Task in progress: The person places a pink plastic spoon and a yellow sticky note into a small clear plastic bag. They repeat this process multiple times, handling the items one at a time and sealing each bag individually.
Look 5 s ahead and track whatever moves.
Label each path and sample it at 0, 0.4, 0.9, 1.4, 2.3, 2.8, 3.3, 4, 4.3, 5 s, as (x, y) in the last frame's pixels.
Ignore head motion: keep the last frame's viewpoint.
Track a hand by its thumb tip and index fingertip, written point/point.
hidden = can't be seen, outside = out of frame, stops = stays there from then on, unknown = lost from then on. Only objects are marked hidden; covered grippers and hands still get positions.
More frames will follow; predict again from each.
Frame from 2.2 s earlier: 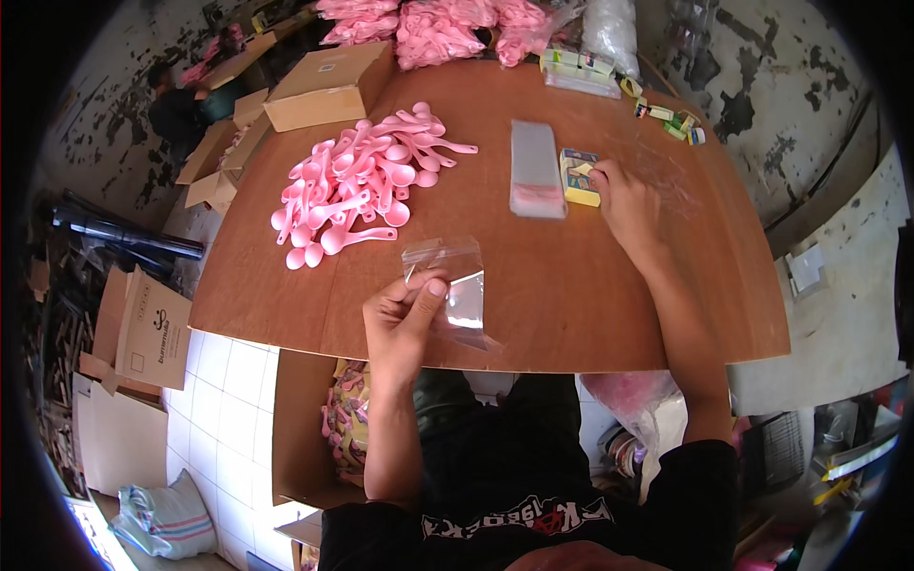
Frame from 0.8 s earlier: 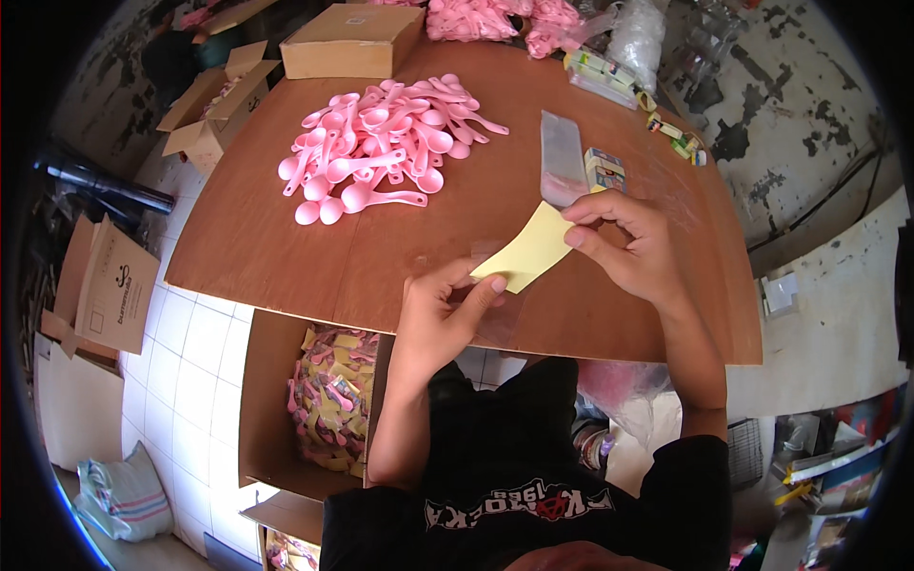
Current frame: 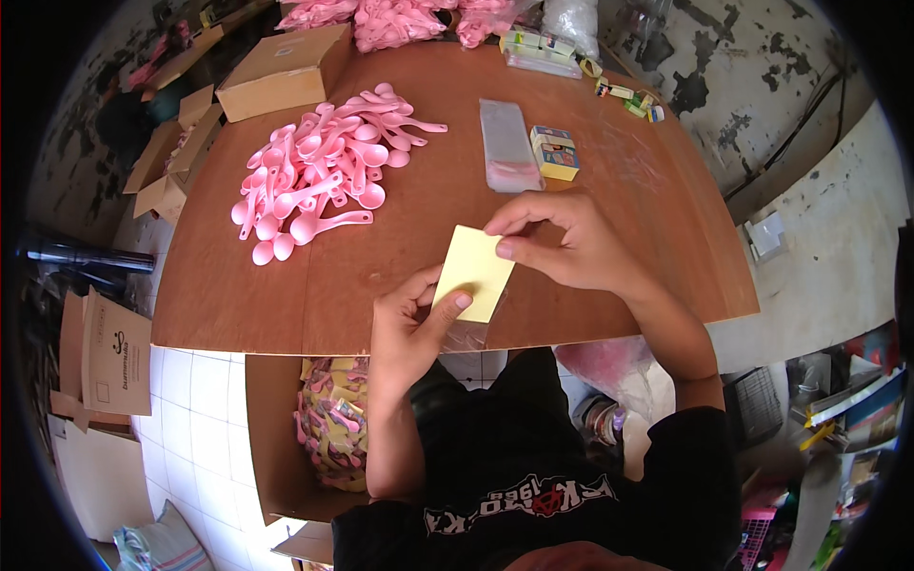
small clear plastic bag: (464, 297) (457, 298) (472, 288) (423, 271) (454, 252) (468, 245) (474, 254) (509, 261) (510, 272) (508, 256)
yellow-backed picture card: (474, 273) (458, 286) (475, 294) (430, 300) (455, 279) (469, 268) (479, 278) (511, 294) (515, 297) (509, 291)
pink plastic spoon: (414, 123) (414, 123) (414, 123) (414, 123) (500, 139) (469, 197) (478, 252) (513, 266) (513, 268) (512, 274)
left hand: (463, 295)/(459, 266) (458, 285)/(454, 265) (480, 269)/(472, 243) (445, 277)/(419, 238) (473, 255)/(437, 209) (473, 238)/(456, 206) (457, 238)/(458, 222) (483, 254)/(489, 227) (487, 254)/(492, 231) (479, 255)/(478, 219)
right hand: (503, 249)/(494, 232) (482, 259)/(478, 249) (504, 272)/(488, 256) (441, 168)/(433, 162) (531, 85)/(524, 78) (475, 157)/(478, 149) (470, 215)/(467, 199) (519, 215)/(517, 205) (521, 231)/(523, 220) (634, 143)/(625, 141)

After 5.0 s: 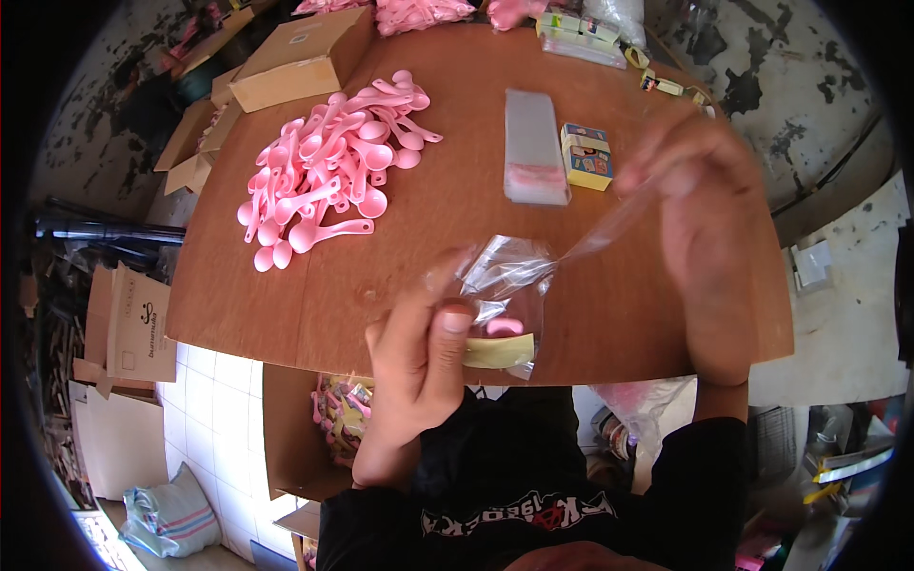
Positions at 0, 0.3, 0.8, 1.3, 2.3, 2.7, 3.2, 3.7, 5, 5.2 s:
small clear plastic bag: (504, 307) (464, 284) (494, 266) (515, 276) (497, 298) (491, 302) (473, 311) hidden hidden hidden
yellow-backed picture card: (498, 350) (463, 317) (498, 292) (514, 283) (497, 298) (491, 301) (473, 310) hidden hidden hidden
pink plastic spoon: (504, 331) (469, 297) (502, 271) (509, 290) (491, 308) (485, 312) (470, 321) hidden hidden hidden
thin clear adhesive backing strip: (607, 228) (681, 158) hidden hidden hidden hidden hidden hidden hidden hidden
left hand: (467, 304)/(474, 257) (407, 277)/(414, 243) (478, 264)/(469, 223) (522, 276)/(504, 227) (454, 263)/(465, 250) (457, 269)/(464, 254) (459, 318)/(436, 251) (359, 414)/(348, 386) (566, 274)/(562, 236) (567, 273)/(564, 235)
right hand: (686, 180)/(674, 174) (690, 155)/(687, 143) (516, 256)/(512, 230) (541, 248)/(528, 214) (537, 264)/(524, 255) (531, 283)/(519, 268) (515, 299)/(503, 269) (545, 204)/(556, 168) (512, 112)/(527, 111) (512, 123)/(525, 116)

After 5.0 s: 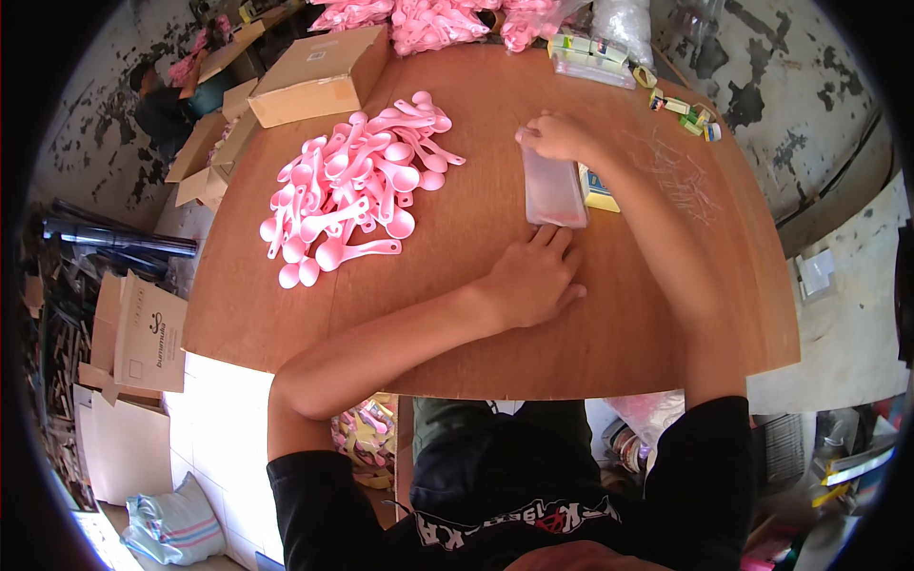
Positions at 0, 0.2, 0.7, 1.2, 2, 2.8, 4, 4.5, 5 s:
small clear plastic bag: hidden hidden hidden hidden (551, 188) (520, 205) (481, 161) (485, 149) (484, 160)
left hand: (578, 293)/(574, 258) (579, 292)/(576, 256) (522, 347)/(528, 316) (512, 240)/(544, 200) (509, 190)/(511, 183) (541, 207)/(563, 216) (509, 189)/(512, 160) (518, 187)/(519, 170) (520, 185)/(509, 164)
right hand: (521, 136)/(534, 135) (522, 148)/(534, 140) (552, 261)/(558, 221) (554, 262)/(559, 223) (608, 205)/(608, 175) (580, 236)/(578, 224) (683, 127)/(677, 123) (615, 181)/(640, 200) (624, 186)/(639, 204)

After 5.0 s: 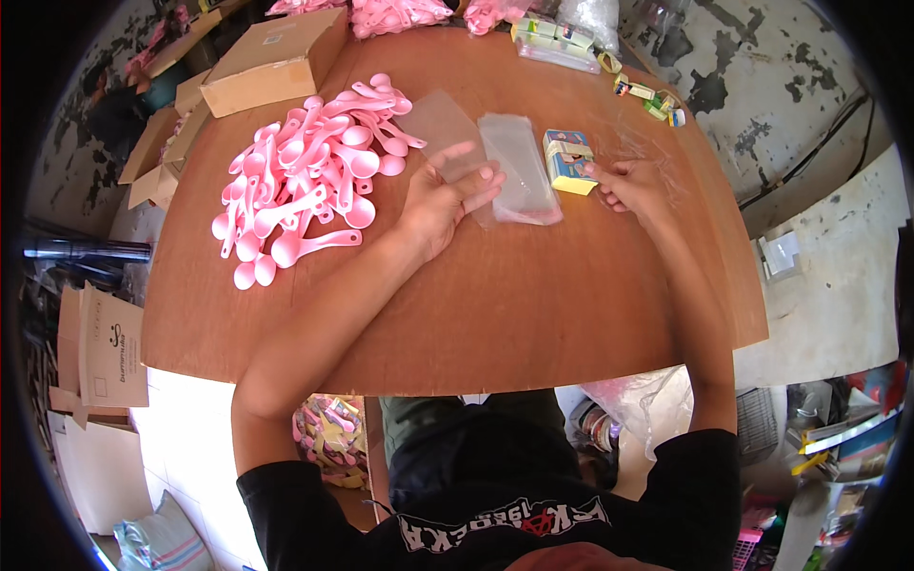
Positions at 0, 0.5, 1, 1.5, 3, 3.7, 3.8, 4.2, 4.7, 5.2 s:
small clear plastic bag: (448, 143) (452, 145) (454, 145) (442, 140) (442, 142) (457, 136) (462, 133) (467, 139) (472, 147) (496, 168)
yellow-backed picture card: (570, 156) (573, 155) (573, 189) (532, 207) (517, 212) (511, 219) (515, 215) (513, 196) (528, 187) (527, 195)
left hand: (487, 169)/(474, 147) (493, 178)/(477, 148) (492, 175)/(476, 149) (476, 164)/(453, 144) (477, 165)/(454, 145) (494, 177)/(472, 150) (501, 183)/(482, 151) (514, 192)/(502, 163) (514, 187)/(505, 163) (540, 220)/(537, 197)
right hand: (591, 169)/(605, 187) (589, 169)/(606, 190) (603, 188)/(605, 190) (559, 215)/(558, 202) (544, 225)/(544, 213) (538, 224)/(535, 213) (542, 220)/(540, 210) (549, 212)/(548, 199) (562, 213)/(566, 201) (556, 213)/(552, 199)

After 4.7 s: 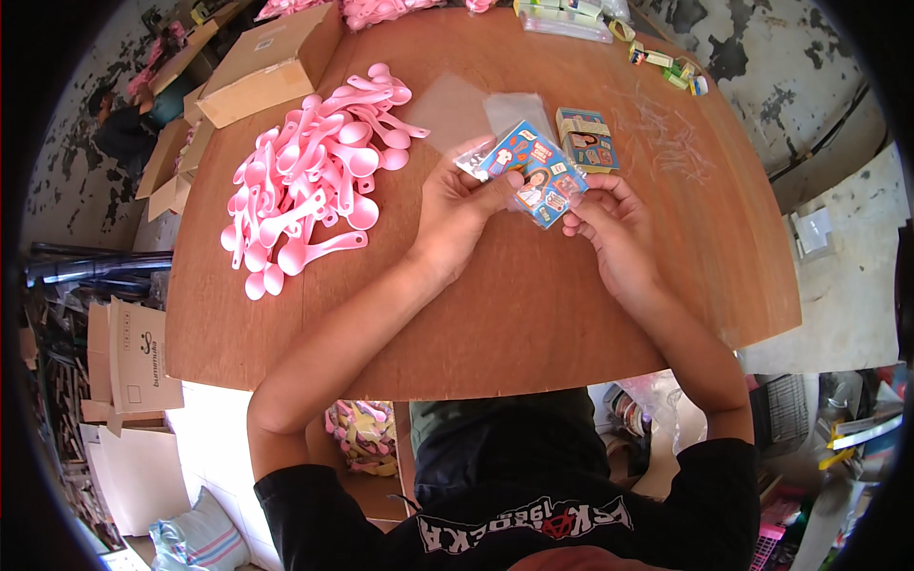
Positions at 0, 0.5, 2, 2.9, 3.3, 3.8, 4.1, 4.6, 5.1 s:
small clear plastic bag: (471, 134) (499, 154) (492, 203) (491, 210) (479, 193) (470, 182) (467, 178) (479, 187) (486, 195)
yellow-backed picture card: (533, 174) (530, 183) (453, 163) (463, 169) (444, 155) (443, 158) (436, 157) (448, 159) (455, 160)
pink plastic spoon: hidden hidden hidden (404, 131) (582, 251) (512, 235) (537, 235) (531, 247) (518, 236)
left hand: (519, 174)/(509, 147) (550, 208)/(547, 182) (472, 151)/(500, 140) (465, 133)/(500, 142) (424, 121)/(480, 139) (421, 126)/(475, 140) (414, 126)/(468, 139) (429, 127)/(479, 142) (438, 130)/(493, 143)
right hand: (576, 198)/(581, 184) (568, 198)/(565, 183) (541, 277)/(533, 278) (388, 134)/(380, 131) (600, 252)/(572, 237) (543, 258)/(509, 229) (571, 257)/(530, 223) (557, 273)/(519, 228) (550, 262)/(531, 210)

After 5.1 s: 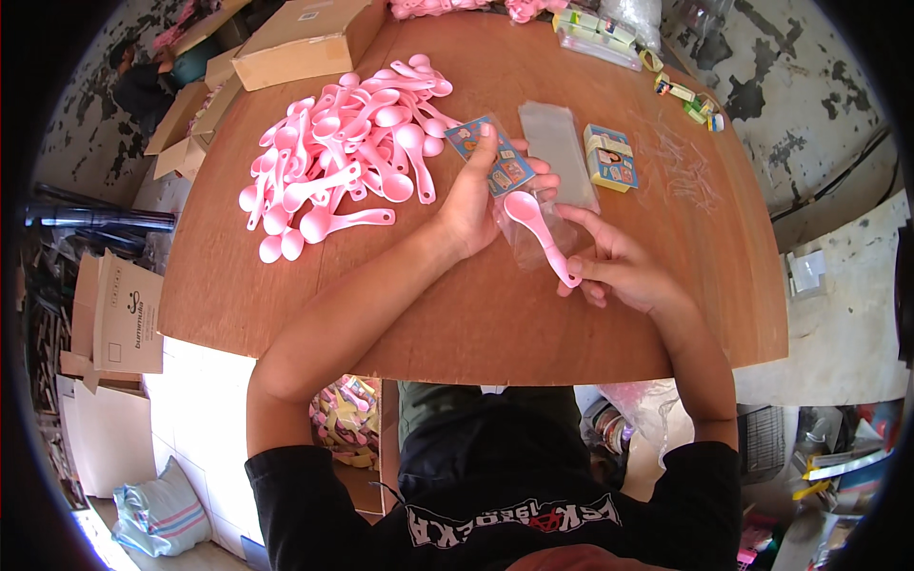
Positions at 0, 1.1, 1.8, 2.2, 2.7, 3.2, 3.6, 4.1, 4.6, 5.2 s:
small clear plastic bag: (514, 193) (515, 190) (544, 189) (604, 112) (565, 203) (554, 240) (551, 265) (545, 273) (541, 290) (543, 285)
yellow-backed picture card: (490, 156) (488, 151) (510, 152) (614, 143) (554, 247) (537, 273) (536, 295) (527, 305) (524, 316) (526, 313)
pink plastic spoon: (541, 236) (550, 210) (567, 189) (593, 123) (556, 219) (539, 242) (543, 265) (536, 271) (537, 285) (537, 282)
left hand: (481, 124)/(527, 146) (492, 128)/(534, 151) (506, 130)/(558, 159) (492, 132)/(526, 152) (531, 178)/(568, 165) (557, 188)/(574, 184) (564, 214)/(585, 193) (562, 206)/(580, 201) (555, 237)/(578, 225) (556, 234)/(583, 217)
right hand: (570, 262)/(554, 214) (580, 232)/(562, 213) (610, 203)/(601, 213) (615, 34)/(614, 51) (605, 105)/(603, 124) (609, 153)/(609, 157) (590, 192)/(590, 182) (596, 199)/(592, 189) (589, 221)/(596, 222) (589, 219)/(591, 212)

